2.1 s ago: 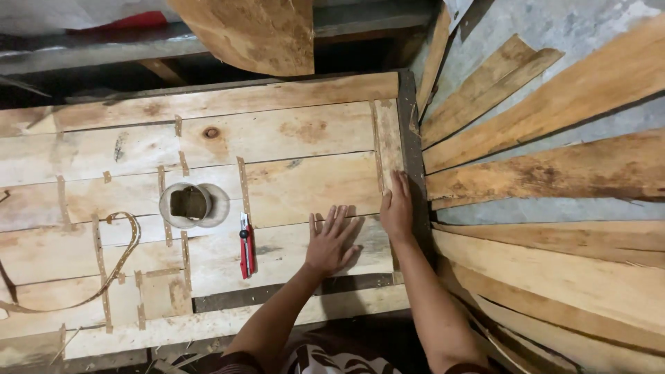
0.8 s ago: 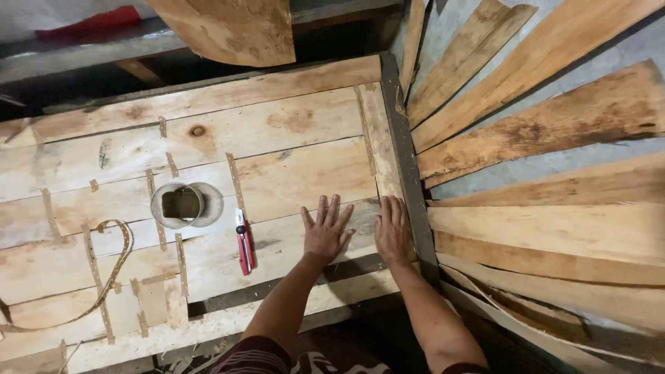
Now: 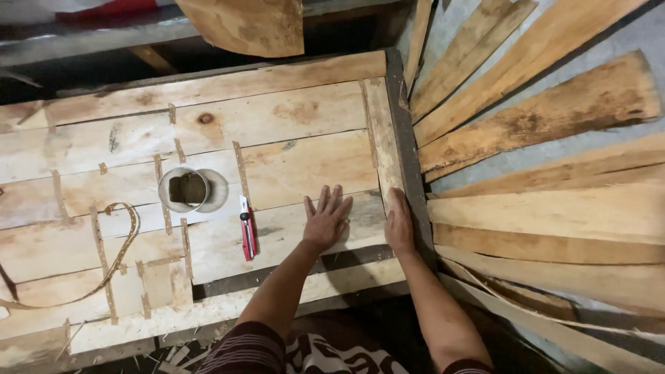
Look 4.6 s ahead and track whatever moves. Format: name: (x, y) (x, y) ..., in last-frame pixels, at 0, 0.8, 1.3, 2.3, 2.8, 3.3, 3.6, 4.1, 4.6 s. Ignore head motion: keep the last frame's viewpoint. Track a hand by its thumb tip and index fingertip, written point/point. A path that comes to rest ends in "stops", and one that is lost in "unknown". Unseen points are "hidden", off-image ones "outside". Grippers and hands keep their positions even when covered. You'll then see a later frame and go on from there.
long strip of brown paper tape: (104, 283) (104, 283) (104, 283) (52, 282) (66, 274) (116, 265) (121, 265) (119, 271) (117, 265)
left hand: (347, 222)/(349, 197) (341, 226)/(338, 204) (261, 240)/(257, 223) (153, 237)/(153, 222) (178, 223)/(179, 215) (204, 231)/(202, 227) (206, 228)/(209, 226) (213, 234)/(214, 230) (212, 237)/(214, 234)
right hand: (392, 209)/(393, 187) (396, 206)/(395, 187) (319, 218)/(315, 211) (222, 214)/(223, 198) (198, 216)/(200, 208) (241, 194)/(240, 199) (260, 198)/(266, 201) (224, 230)/(226, 226) (223, 232)/(223, 228)

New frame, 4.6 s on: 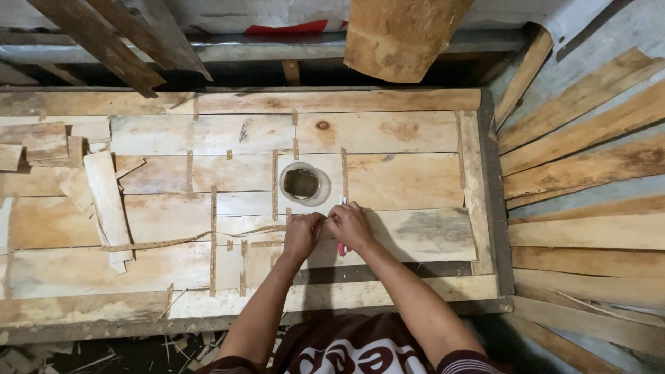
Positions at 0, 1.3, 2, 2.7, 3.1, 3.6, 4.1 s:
clear plastic cup with a dark sponge: (301, 183) (301, 183) (301, 183) (301, 183) (301, 183) (301, 183) (327, 174)
long strip of brown paper tape: (234, 234) (219, 239) (210, 240) stops
short piece of brown paper tape: hidden (332, 204) (323, 200) (319, 198) (319, 203) (307, 186) (333, 178)
left hand: (323, 222)/(323, 221) (304, 212)/(305, 203) (305, 201)/(309, 207) (309, 195)/(313, 201) (314, 195)/(322, 203) (293, 193)/(290, 191) (320, 186)/(313, 175)
right hand: (332, 220)/(332, 216) (333, 190)/(329, 193) (355, 184)/(341, 181) (331, 192)/(321, 189) (324, 192)/(322, 192) (320, 178)/(321, 177) (344, 173)/(345, 172)

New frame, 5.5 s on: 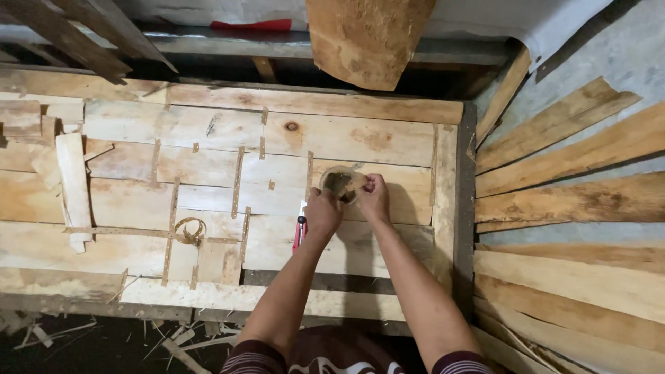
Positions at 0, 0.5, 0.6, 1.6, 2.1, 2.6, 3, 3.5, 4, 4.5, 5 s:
short piece of brown paper tape: (353, 185) (359, 181) (354, 183) (345, 183) (342, 188) (337, 191) (335, 210) (330, 218) (334, 221) (323, 232) (317, 254)
left hand: (339, 201)/(331, 198) (339, 194)/(335, 190) (340, 191)/(333, 187) (333, 192)/(329, 177) (334, 192)/(327, 174) (334, 203)/(323, 189) (326, 223)/(321, 209) (316, 243)/(313, 230) (315, 256)/(316, 243) (312, 252)/(311, 245) (314, 257)/(313, 253)
right hand: (359, 184)/(365, 180) (348, 184)/(370, 174) (345, 185)/(376, 170) (349, 192)/(363, 183) (349, 194)/(363, 182) (346, 192)/(361, 185) (344, 189)/(360, 183) (342, 187)/(358, 188) (348, 183)/(358, 187) (348, 186)/(355, 180) (309, 238)/(305, 234)

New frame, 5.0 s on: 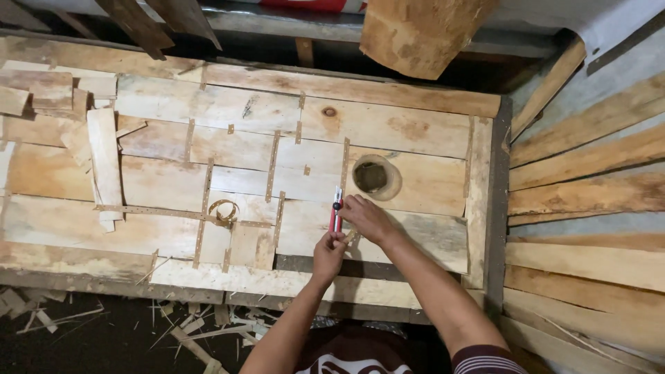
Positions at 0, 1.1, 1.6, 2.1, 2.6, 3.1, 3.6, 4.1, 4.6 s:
short piece of brown paper tape: (351, 236) (429, 234) (454, 238) (464, 235) (465, 234) (460, 236) stops
left hand: (346, 240)/(344, 236) (414, 266)/(413, 266) (440, 272)/(438, 272) (449, 262)/(447, 254) (455, 260)/(450, 255) (456, 268)/(449, 264) (451, 264)/(442, 238) (452, 269)/(442, 239) (452, 265)/(445, 250)
right hand: (347, 219)/(341, 216) (441, 201)/(441, 201) (466, 201)/(465, 202) (470, 201)/(471, 203) (475, 198)/(477, 199) (461, 202)/(461, 204) (463, 197)/(466, 199) stops

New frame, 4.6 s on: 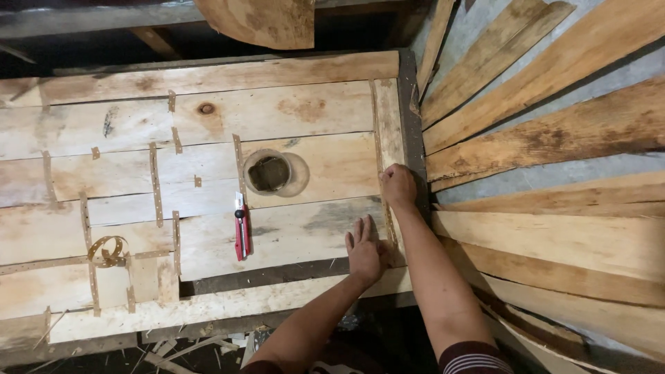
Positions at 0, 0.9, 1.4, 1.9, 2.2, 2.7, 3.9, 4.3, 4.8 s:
left hand: (385, 249)/(377, 233) (390, 256)/(378, 236) (366, 227)/(373, 198) (370, 218)/(377, 182) (375, 206)/(376, 174) (369, 213)/(379, 174) stops
right hand: (381, 174)/(387, 175) (381, 174)/(393, 174) (380, 174)/(391, 173) (379, 174)/(390, 174) (380, 172)/(390, 174) (399, 196)/(398, 192) (400, 258)/(400, 254) (396, 259)/(398, 252) (395, 221)/(396, 220)

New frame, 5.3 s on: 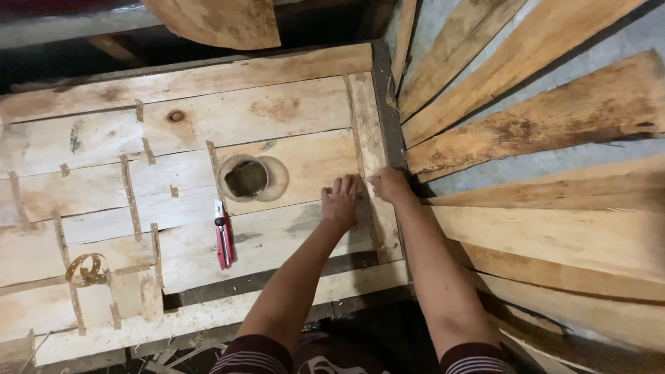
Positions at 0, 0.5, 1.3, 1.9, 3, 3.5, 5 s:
right hand: (368, 179)/(374, 186) (356, 177)/(378, 186) (357, 172)/(375, 185) (357, 172)/(373, 187) (365, 178)/(373, 188) (362, 184)/(382, 193) (366, 194)/(376, 185)

